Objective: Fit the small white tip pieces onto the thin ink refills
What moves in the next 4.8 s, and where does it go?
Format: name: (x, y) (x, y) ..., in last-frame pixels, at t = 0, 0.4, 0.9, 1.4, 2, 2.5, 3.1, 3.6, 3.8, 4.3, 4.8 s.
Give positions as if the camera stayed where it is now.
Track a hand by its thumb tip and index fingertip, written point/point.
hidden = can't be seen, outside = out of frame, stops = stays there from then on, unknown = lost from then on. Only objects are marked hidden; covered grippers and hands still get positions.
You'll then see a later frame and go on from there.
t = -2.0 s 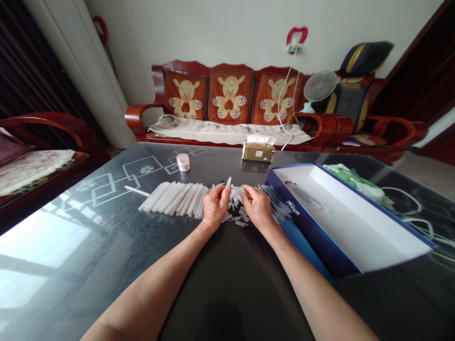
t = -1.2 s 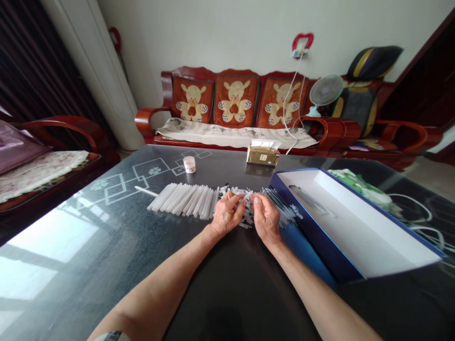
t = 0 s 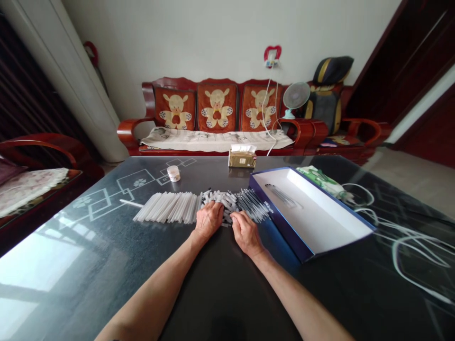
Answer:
translucent white pen: hidden hidden hidden (251, 189) (203, 222) (198, 220) (192, 217) stops
left hand: (221, 207)/(222, 209) (222, 206)/(223, 207) (222, 206)/(223, 207) (225, 196)/(228, 196) (219, 210)/(222, 209) stops
right hand: (236, 220)/(228, 217) (279, 184)/(275, 184) (285, 197)/(286, 197) (251, 184)/(252, 179) (227, 210)/(225, 209) (226, 206)/(226, 210) (225, 209)/(225, 206) (225, 210)/(225, 205) (228, 207)/(226, 208) stops

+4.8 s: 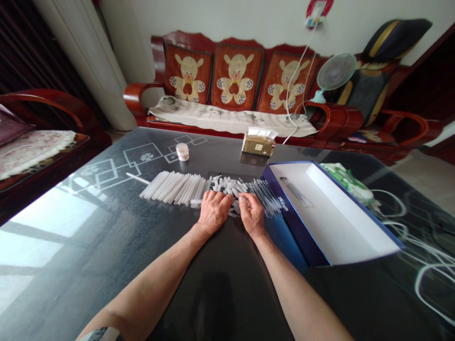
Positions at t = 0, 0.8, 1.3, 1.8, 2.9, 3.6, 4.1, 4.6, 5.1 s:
translucent white pen: (200, 202) (198, 203) (200, 201) (198, 202) (211, 191) (231, 212) hidden hidden hidden
left hand: (232, 202)/(232, 197) (230, 200)/(229, 195) (232, 201)/(234, 196) (230, 200)/(230, 197) (216, 186)/(213, 185) (234, 215)/(231, 218) (239, 210)/(238, 209) (235, 211)/(238, 221) (189, 185)/(190, 184)
right hand: (241, 199)/(239, 197) (240, 198)/(238, 195) (239, 200)/(236, 200) (240, 202)/(238, 193) (261, 190)/(258, 192) (250, 198)/(253, 196) (247, 196)/(248, 199) (261, 188)/(260, 190) (251, 201)/(250, 197)

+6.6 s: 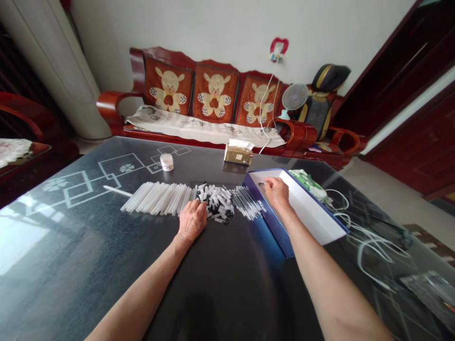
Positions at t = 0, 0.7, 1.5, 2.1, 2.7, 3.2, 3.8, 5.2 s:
translucent white pen: hidden hidden (205, 241) (185, 224) (182, 227) stops
left hand: (204, 208)/(207, 204) (204, 209)/(207, 206) (217, 208)/(221, 211) (214, 220)/(215, 215) stops
right hand: (266, 185)/(262, 183) (271, 188)/(271, 190) (209, 225)/(210, 223) (220, 215)/(218, 216) unknown

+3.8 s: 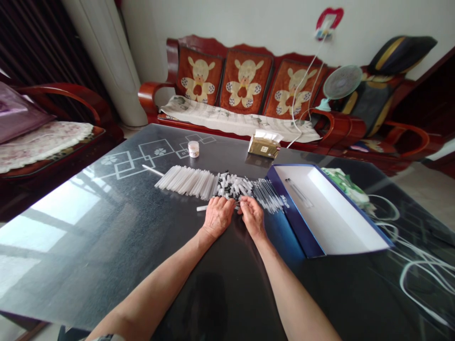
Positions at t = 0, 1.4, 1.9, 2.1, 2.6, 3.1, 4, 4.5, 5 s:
translucent white pen: (205, 208) (204, 208) (204, 210) (201, 211) (201, 210) (200, 210) (202, 209) (217, 186) (217, 193)
left hand: (234, 205)/(233, 204) (234, 205)/(233, 204) (233, 205)/(232, 204) (231, 202)/(229, 200) (229, 202)/(229, 200) (235, 206)/(234, 202) (231, 205)/(236, 199) (233, 208)/(239, 207) (239, 219)/(244, 221)
right hand: (241, 202)/(240, 200) (241, 202)/(239, 199) (244, 202)/(242, 199) (245, 200)/(245, 197) (238, 197)/(235, 195) (250, 197)/(249, 199) (271, 189)/(270, 191) (260, 187)/(257, 186) (239, 184)/(241, 183)

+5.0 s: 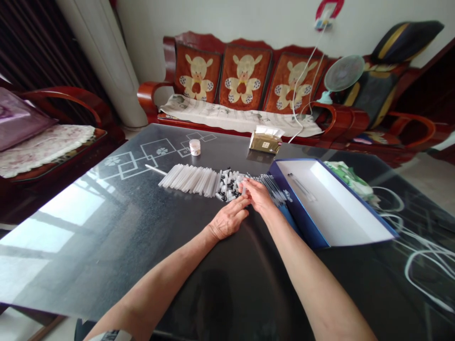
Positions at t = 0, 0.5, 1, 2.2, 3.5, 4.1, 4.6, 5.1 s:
translucent white pen: (220, 190) (219, 197) (220, 198) (248, 203) hidden hidden hidden hidden
thin ink refill: hidden (247, 201) (249, 203) (256, 196) hidden hidden hidden hidden
left hand: (243, 215)/(248, 216) (241, 203)/(242, 199) (245, 204)/(242, 205) (246, 206)/(246, 214) (220, 182)/(218, 179) (221, 187)/(223, 184) stops
right hand: (241, 180)/(243, 180) (254, 194)/(258, 192) (254, 195)/(255, 195) (266, 191)/(264, 193) (253, 196)/(253, 193) (243, 180)/(240, 178) (291, 176)/(288, 175) (303, 188)/(300, 190)

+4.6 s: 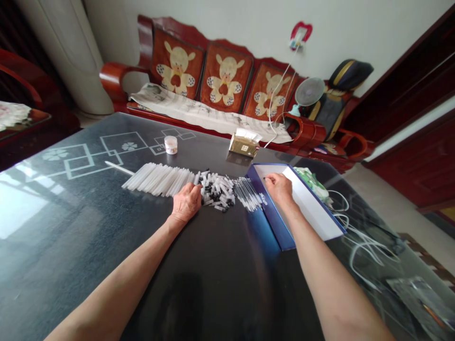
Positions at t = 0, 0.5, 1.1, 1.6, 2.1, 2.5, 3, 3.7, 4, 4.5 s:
translucent white pen: hidden hidden (212, 219) (189, 212) stops
left hand: (198, 191)/(201, 187) (199, 192)/(202, 187) (220, 191)/(223, 199) (222, 199)/(222, 196) (220, 210)/(219, 204) (219, 208)/(218, 206) stops
right hand: (267, 180)/(265, 179) (276, 191)/(274, 193) (215, 211)/(214, 211) (227, 207)/(223, 204) (224, 205)/(223, 207) (224, 208)/(223, 203) (224, 209)/(224, 202) (226, 205)/(224, 205) (224, 208)/(224, 203) (223, 208)/(224, 202)

